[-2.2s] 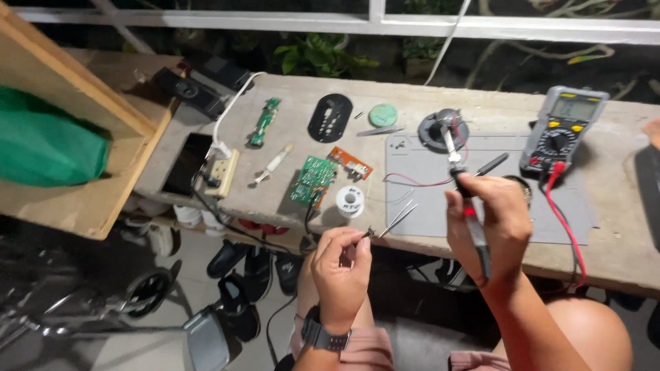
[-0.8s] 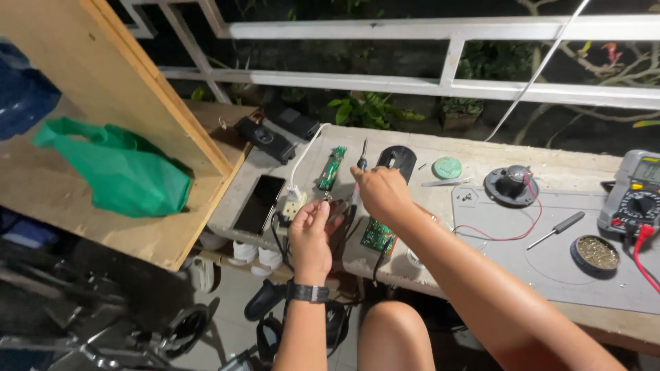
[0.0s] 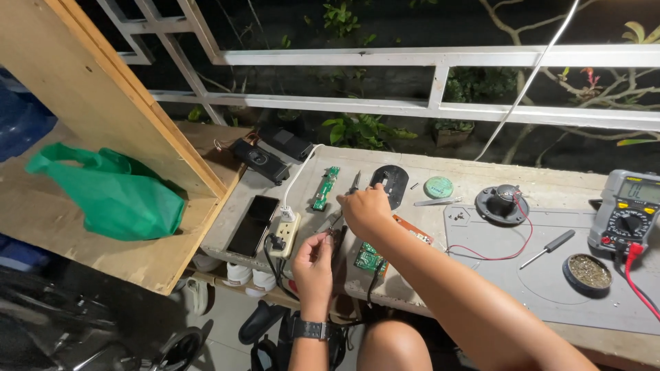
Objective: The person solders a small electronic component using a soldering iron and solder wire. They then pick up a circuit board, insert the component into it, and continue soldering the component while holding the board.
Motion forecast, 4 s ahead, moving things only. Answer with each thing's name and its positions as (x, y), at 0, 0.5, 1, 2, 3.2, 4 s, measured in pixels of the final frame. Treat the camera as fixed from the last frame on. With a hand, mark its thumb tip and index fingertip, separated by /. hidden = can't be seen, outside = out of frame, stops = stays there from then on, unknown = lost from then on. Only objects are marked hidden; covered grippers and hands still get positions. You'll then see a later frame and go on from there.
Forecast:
white and black soldering iron: (351, 194) (351, 212) stops
small electronic component: (330, 232) (341, 246) (405, 290) (484, 316) outside outside
circuit board assembly with metal bracket: (371, 258) (371, 258) (371, 258) (372, 247) outside outside
left hand: (326, 242)/(329, 237) (336, 255)/(337, 246) (410, 296)/(421, 297) (377, 268)/(352, 246) outside/(525, 367) outside
right hand: (357, 203)/(338, 194) (393, 255)/(387, 247) (412, 284)/(402, 275) (492, 325)/(489, 306) outside outside

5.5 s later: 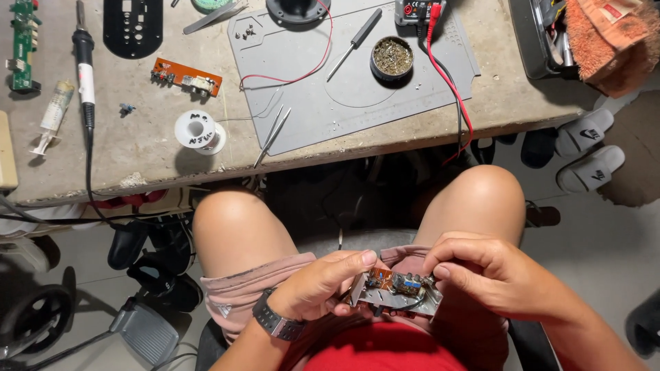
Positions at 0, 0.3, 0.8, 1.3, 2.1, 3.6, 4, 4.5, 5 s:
small electronic component: (430, 279) (430, 281) (430, 283) (428, 282) (421, 283) (420, 283) (417, 282) (417, 290) (416, 309)
circuit board assembly with metal bracket: (397, 290) (397, 290) (396, 291) (396, 293) (394, 295) (389, 288) (386, 270) (374, 278) (372, 296)
left hand: (377, 253)/(390, 283) (377, 253)/(388, 281) (378, 257)/(390, 280) (378, 251)/(388, 283) (377, 246)/(382, 290) (362, 237)/(377, 290) (384, 282)/(375, 246) (402, 306)/(353, 230) (401, 317)/(365, 254)
right hand: (438, 267)/(425, 276) (438, 271)/(429, 278) (437, 273)/(428, 282) (431, 272)/(426, 281) (427, 276)/(426, 285) (427, 278)/(421, 281) (430, 288)/(422, 281) (420, 305)/(434, 290) (416, 327)/(441, 299)

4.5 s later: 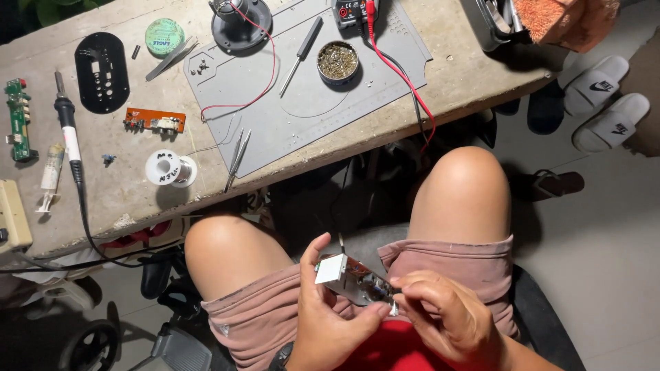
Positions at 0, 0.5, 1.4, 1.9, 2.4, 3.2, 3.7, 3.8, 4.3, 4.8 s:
small electronic component: (393, 291) (389, 310) (386, 301) (390, 295) (400, 290) (399, 289) hidden hidden hidden hidden
circuit board assembly with metal bracket: (356, 282) (346, 302) (342, 300) (356, 285) (367, 277) (371, 283) stops
left hand: (386, 308)/(333, 238) (376, 320)/(336, 261) (372, 314)/(329, 259) (375, 312)/(348, 253) (365, 299)/(364, 260) (374, 304)/(367, 268) (374, 304)/(369, 266) (375, 304)/(370, 266) (368, 297)/(364, 257) (373, 300)/(369, 262)
right hand: (399, 305)/(407, 288) (393, 329)/(410, 298) (388, 334)/(395, 304) (395, 302)/(392, 289) (405, 294)/(405, 288) (401, 301)/(413, 293) (400, 307)/(392, 285) (401, 307)/(391, 284) (407, 299)/(396, 277) (396, 305)/(378, 286)

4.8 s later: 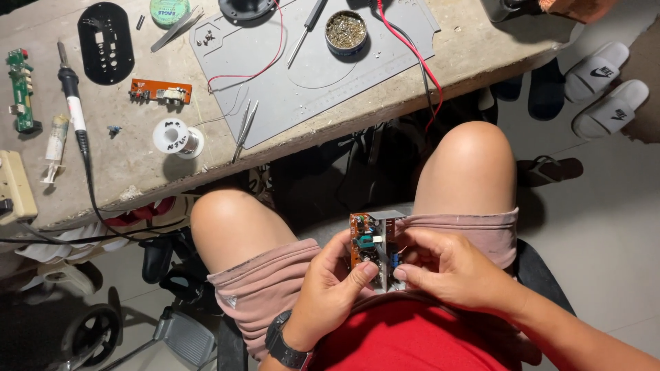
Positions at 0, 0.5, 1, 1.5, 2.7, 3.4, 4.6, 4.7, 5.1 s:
circuit board assembly with metal bracket: (376, 250) (378, 251) (368, 243) (366, 241) (359, 248) (357, 252) stops
left hand: (376, 266)/(372, 231) (378, 265)/(373, 229) (372, 257)/(365, 227) (364, 255)/(361, 226) (343, 243)/(339, 212) (339, 239)/(342, 209) (338, 250)/(341, 215) (339, 249)/(341, 214) (344, 244)/(344, 211)
right hand: (398, 272)/(380, 254) (400, 269)/(386, 247) (402, 256)/(389, 249) (398, 263)/(386, 254) (362, 239)/(355, 228) (360, 240)/(351, 231) (357, 248)/(347, 234) (354, 252)/(345, 235) (353, 246)/(349, 234)

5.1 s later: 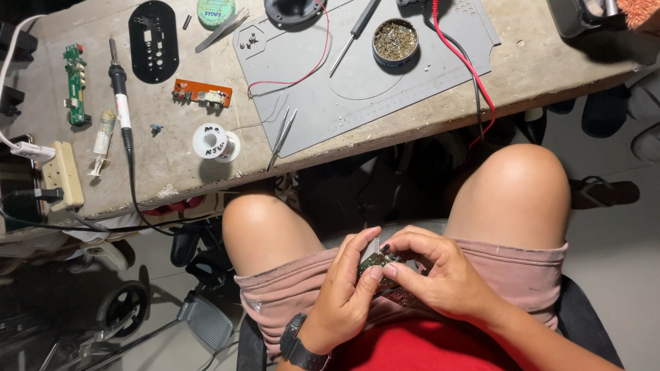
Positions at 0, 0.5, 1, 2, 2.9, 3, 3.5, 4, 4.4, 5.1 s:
small electronic component: (386, 248) (387, 247) (377, 243) (376, 237) (380, 229) (379, 229) (371, 235) (401, 203) (485, 151) (537, 80)
circuit board assembly with metal bracket: (384, 272) (383, 269) (378, 273) (370, 262) (353, 270) (354, 271) (367, 281) (344, 233) (414, 107) (505, 15)
left hand: (377, 266)/(378, 230) (378, 265)/(380, 229) (368, 262)/(373, 223) (365, 265)/(364, 224) (336, 259)/(344, 225) (338, 259)/(347, 226) (353, 272)/(366, 237) (320, 229)/(318, 194) (400, 133)/(367, 118) (489, 53)/(496, 27)
right hand: (385, 267)/(381, 253) (386, 266)/(385, 253) (381, 244)/(368, 252) (381, 237)/(384, 239) (388, 231)/(389, 233) (387, 234)/(389, 237) (382, 244)/(386, 238) (415, 211)/(417, 205) (499, 159)/(503, 149) (546, 93)/(546, 91)

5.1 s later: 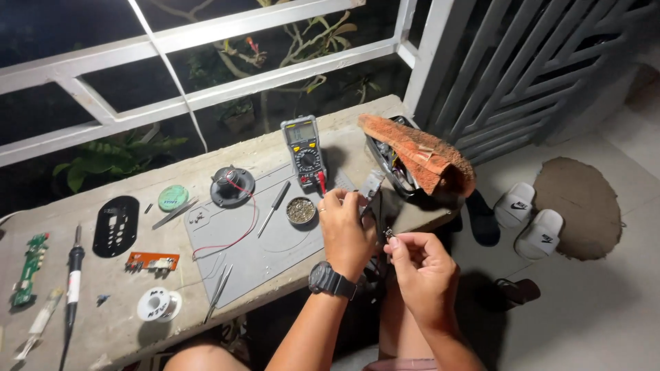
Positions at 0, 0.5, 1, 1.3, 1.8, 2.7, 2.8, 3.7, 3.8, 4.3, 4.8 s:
white and black soldering iron: (74, 279) (74, 279) (74, 279) (74, 279) (78, 280) (276, 254) (318, 256) (335, 275) (334, 275) (320, 281) (319, 279)
small electronic component: (389, 234) (377, 240) (300, 276) (204, 326) outside (165, 341) (210, 319) (253, 282) (252, 279) stops
left hand: (363, 217)/(362, 203) (355, 208)/(347, 189) (299, 293)/(300, 273) (208, 332)/(206, 325) outside (171, 346)/(139, 338) (210, 325)/(193, 311) (245, 287)/(249, 279) (245, 286)/(247, 278) (241, 279)/(244, 281) (244, 278)/(244, 281)
right hand: (396, 242)/(397, 240) (381, 247)/(384, 247) (308, 280)/(308, 276) (208, 335)/(205, 335) (95, 264)/(64, 275) (264, 252)/(267, 240) (310, 259)/(314, 245) (332, 277)/(327, 269) (330, 278)/(327, 271) (318, 285)/(313, 274) (315, 284)/(310, 275)

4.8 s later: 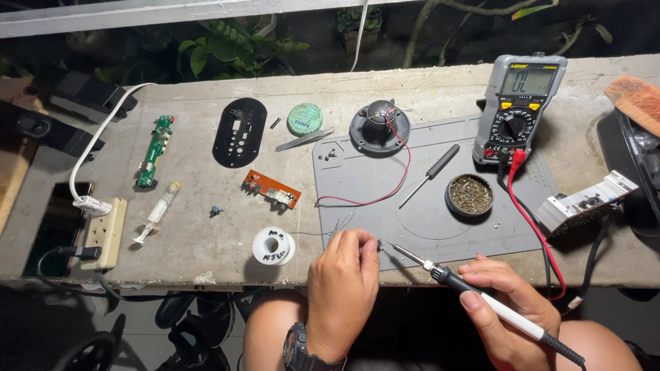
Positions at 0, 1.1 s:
white and black soldering iron: (480, 294) (501, 305)
right hand: (468, 295)/(466, 280) (483, 298)/(487, 285)

